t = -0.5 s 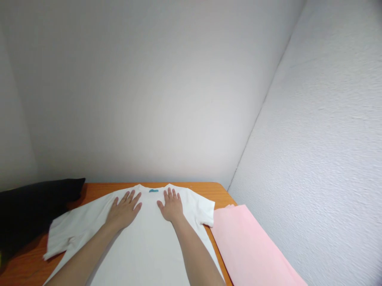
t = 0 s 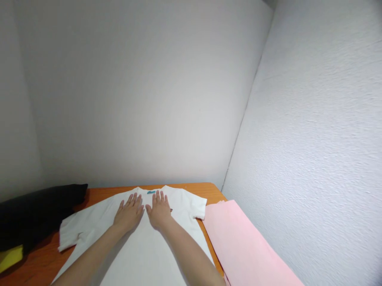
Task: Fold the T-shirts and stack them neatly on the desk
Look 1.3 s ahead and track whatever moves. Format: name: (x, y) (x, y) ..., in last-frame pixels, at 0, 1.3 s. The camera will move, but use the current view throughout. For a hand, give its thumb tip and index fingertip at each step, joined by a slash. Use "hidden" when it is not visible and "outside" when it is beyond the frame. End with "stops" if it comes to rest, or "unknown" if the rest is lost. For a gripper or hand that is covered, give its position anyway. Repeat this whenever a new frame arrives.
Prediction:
left hand: (141, 207)/(140, 197) (116, 226)/(118, 213)
right hand: (148, 205)/(155, 194) (177, 218)/(182, 206)

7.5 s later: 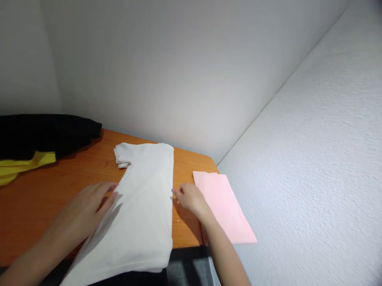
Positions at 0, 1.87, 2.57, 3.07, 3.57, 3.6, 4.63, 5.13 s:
white T-shirt: (142, 208) (142, 209) (137, 218) (130, 231) (129, 235) (129, 236) (144, 181) (144, 181)
right hand: (175, 189)/(180, 197) (165, 275)/(162, 278) (163, 276)/(164, 265) (167, 281)/(163, 273) outside/(163, 282) outside/(163, 283) (160, 164)/(166, 156) (156, 158)/(166, 153)

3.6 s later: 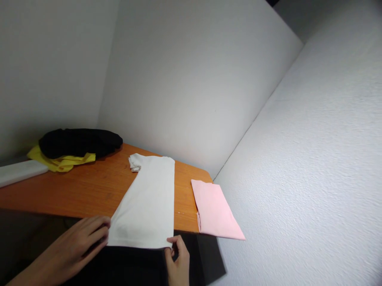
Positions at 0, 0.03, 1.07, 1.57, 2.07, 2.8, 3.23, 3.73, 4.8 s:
white T-shirt: (149, 203) (149, 204) (154, 179) (154, 179) (154, 179) hidden hidden (153, 183) (156, 178)
left hand: (103, 239)/(110, 239) (105, 238)/(111, 238) (143, 203)/(148, 186) unknown
right hand: (170, 248)/(168, 244) (171, 248)/(168, 244) (166, 169)/(170, 164) (162, 166)/(170, 163) (152, 165)/(157, 161) (146, 168)/(154, 162) (145, 168)/(155, 161) (144, 170)/(156, 163) (157, 157)/(157, 159)

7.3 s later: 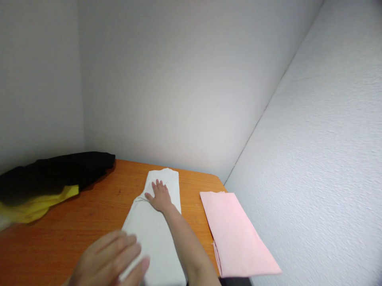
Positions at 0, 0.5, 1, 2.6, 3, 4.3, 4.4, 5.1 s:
white T-shirt: (153, 226) (153, 226) (153, 226) hidden (150, 242) (152, 230) stops
right hand: (146, 194)/(153, 183) (151, 217)/(160, 200) (151, 238)/(157, 215) unknown

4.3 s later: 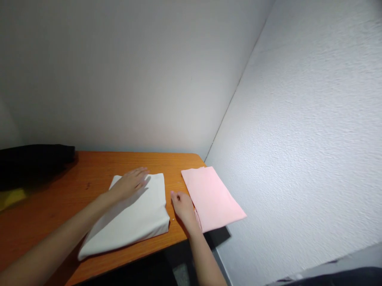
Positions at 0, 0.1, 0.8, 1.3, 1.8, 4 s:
white T-shirt: (133, 214) (133, 214) (135, 215) (139, 216) (139, 216) (189, 198)
left hand: (146, 181)/(147, 173) (155, 187)/(159, 179) (158, 192)/(164, 183) (150, 193)/(157, 183) (146, 199)/(153, 186) (173, 166)/(164, 164)
right hand: (173, 192)/(172, 202) (173, 203)/(173, 216) (169, 233)/(168, 242) (173, 224)/(174, 222) outside/(114, 236) (215, 210)/(219, 208)

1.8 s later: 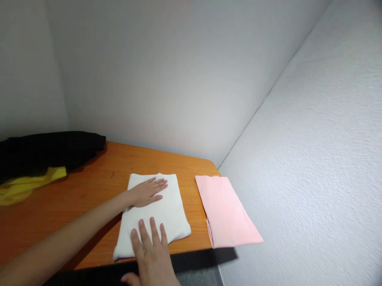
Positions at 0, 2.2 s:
white T-shirt: (153, 213) (206, 207)
left hand: (161, 197)/(169, 186) (192, 170)/(182, 166)
right hand: (121, 279)/(134, 228) (233, 226)/(238, 225)

